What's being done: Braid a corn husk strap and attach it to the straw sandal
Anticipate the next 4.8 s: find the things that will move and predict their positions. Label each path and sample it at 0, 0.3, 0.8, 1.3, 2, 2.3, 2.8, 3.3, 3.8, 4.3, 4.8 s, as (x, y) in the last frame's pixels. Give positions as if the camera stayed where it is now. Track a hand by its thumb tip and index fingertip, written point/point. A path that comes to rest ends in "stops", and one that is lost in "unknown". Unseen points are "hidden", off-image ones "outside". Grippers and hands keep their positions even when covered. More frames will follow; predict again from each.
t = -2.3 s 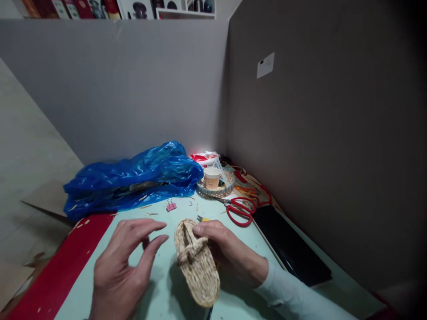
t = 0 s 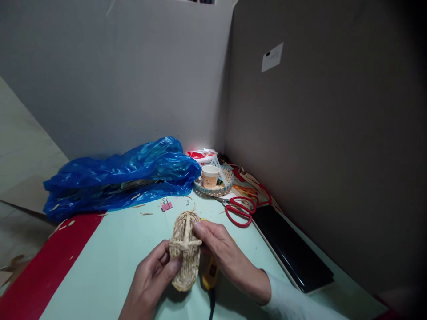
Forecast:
small woven straw sandal: (186, 252) (178, 248) (180, 258) (170, 252) (173, 256) (174, 255) (176, 245) (172, 258) (174, 257) (177, 252) (178, 251)
left hand: (180, 248)/(186, 241) (179, 252)/(176, 249) (174, 248)/(169, 231) (163, 244)/(155, 237) (168, 245)/(159, 232) (166, 247)/(161, 237) (152, 242)/(160, 234) (165, 247)/(175, 241) (171, 244)/(173, 251) (170, 241)/(174, 250) (171, 246)/(176, 253)
right hand: (195, 221)/(198, 245) (194, 223)/(191, 226) (184, 242)/(182, 246) (184, 246)/(186, 230) (177, 253)/(176, 249) (179, 248)/(174, 248) (186, 248)/(184, 250) (184, 260)/(175, 260) (186, 260)/(179, 260) (189, 253)/(184, 255) (188, 253)/(183, 255)

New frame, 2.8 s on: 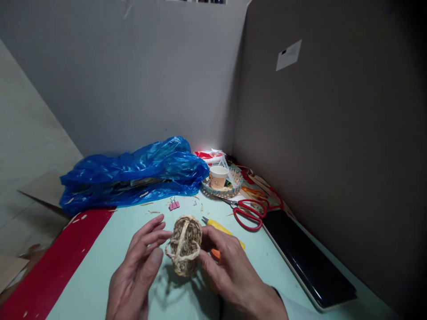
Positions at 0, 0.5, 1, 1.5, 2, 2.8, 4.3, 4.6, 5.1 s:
small woven straw sandal: (185, 245) (182, 259) (183, 258) (186, 252) (187, 252) (181, 265) (173, 278) (173, 283) (172, 302)
left hand: (162, 241)/(170, 234) (175, 247)/(184, 242) (180, 244)/(182, 252) (179, 241)/(183, 251) (180, 246)/(185, 254) (180, 249)/(189, 239) (152, 230)/(158, 252) (172, 245)/(175, 239) (188, 263)/(184, 266)
right hand: (196, 249)/(193, 252) (193, 262)/(184, 261) (195, 262)/(188, 262) (197, 255)/(193, 257) (196, 255)/(192, 256) (193, 260)/(185, 259) (176, 286)/(185, 271) (176, 290)/(181, 280) (183, 270)/(188, 270)

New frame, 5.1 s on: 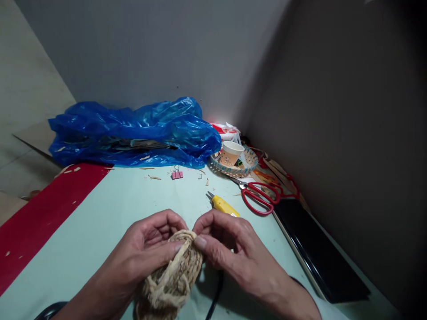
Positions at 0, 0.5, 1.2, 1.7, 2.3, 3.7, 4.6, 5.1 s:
small woven straw sandal: (172, 276) (177, 279) (176, 283) (177, 289) (181, 280) (171, 279) (159, 303) (162, 297)
left hand: (194, 237)/(188, 239) (201, 250)/(190, 248) (199, 239)/(191, 245) (203, 252)/(189, 252) (197, 237)/(190, 242) (186, 245)/(187, 257) (181, 290)/(172, 292) (177, 286)/(180, 300)
right hand: (188, 243)/(193, 244) (190, 242)/(201, 250) (199, 225)/(204, 244) (202, 245)/(199, 255) (198, 236)/(196, 238) (200, 244)/(190, 242) (200, 277)/(191, 281) (198, 276)/(196, 288)

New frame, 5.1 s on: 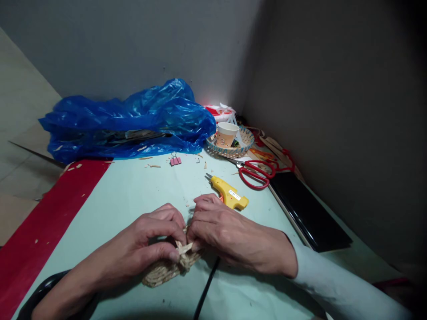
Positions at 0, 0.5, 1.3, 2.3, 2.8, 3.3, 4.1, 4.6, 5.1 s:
small woven straw sandal: (173, 261) (182, 223) (180, 225) (170, 230) (161, 232) (161, 232) (147, 235) (172, 196) (172, 190)
left hand: (184, 250)/(187, 259) (189, 237)/(190, 210) (184, 219)/(183, 226) (175, 194)/(178, 194) (124, 196)/(136, 200) (113, 186)/(123, 186) (39, 220)/(56, 231) (159, 192)/(164, 178) (179, 186)/(177, 175)
right hand: (200, 241)/(199, 250) (196, 220)/(198, 224) (207, 200)/(194, 200) (213, 191)/(205, 188) (232, 183)/(226, 192) (208, 194)/(201, 204) (170, 219)/(170, 214) (180, 212)/(186, 217) (243, 208)/(237, 217)

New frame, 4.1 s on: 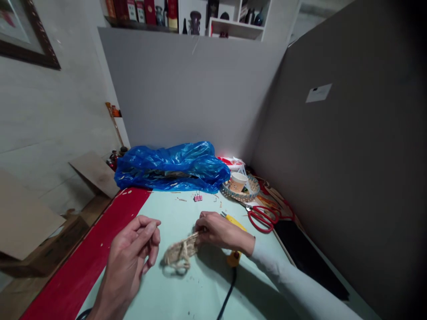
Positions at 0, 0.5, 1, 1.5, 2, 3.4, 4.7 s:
small woven straw sandal: (183, 252) (212, 220) (209, 218) (217, 233) (219, 241) (219, 234) (218, 235)
left hand: (160, 221)/(157, 230) (209, 217)/(204, 210) (213, 216)/(210, 209) (218, 226)/(209, 209) (211, 227)/(219, 225) (213, 232)/(221, 240) (208, 222)/(212, 227)
right hand: (198, 242)/(198, 238) (218, 229)/(217, 236) (251, 241)/(247, 249) (222, 229)/(216, 226) (222, 230)/(216, 227) (225, 241)/(223, 233) (226, 229)/(223, 224)

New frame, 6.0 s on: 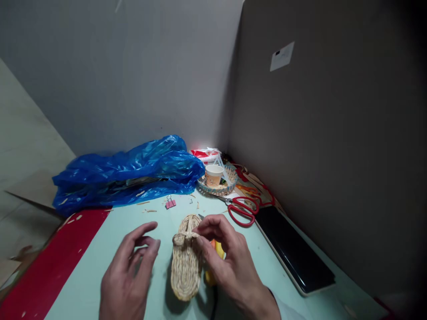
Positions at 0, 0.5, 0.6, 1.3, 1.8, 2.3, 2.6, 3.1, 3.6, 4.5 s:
small woven straw sandal: (187, 258) (192, 262) (192, 261) (183, 243) (187, 242) (190, 242) (182, 241) (187, 249) (192, 246) (188, 278)
left hand: (160, 239)/(158, 226) (192, 256)/(194, 250) (191, 256)/(192, 248) (176, 258)/(176, 248) (183, 257)/(182, 248) (185, 264)/(190, 248) (186, 257)/(191, 255) (189, 261)/(194, 261) (185, 248)/(180, 227) (192, 260)/(180, 241)
right hand: (200, 238)/(198, 233) (200, 238)/(190, 223) (201, 239)/(192, 220) (193, 248)/(190, 259) (189, 254)/(195, 255) (193, 247)/(199, 260) (188, 247)/(186, 254) (190, 250)/(191, 261) (200, 224)/(203, 239) (204, 235)/(192, 232)

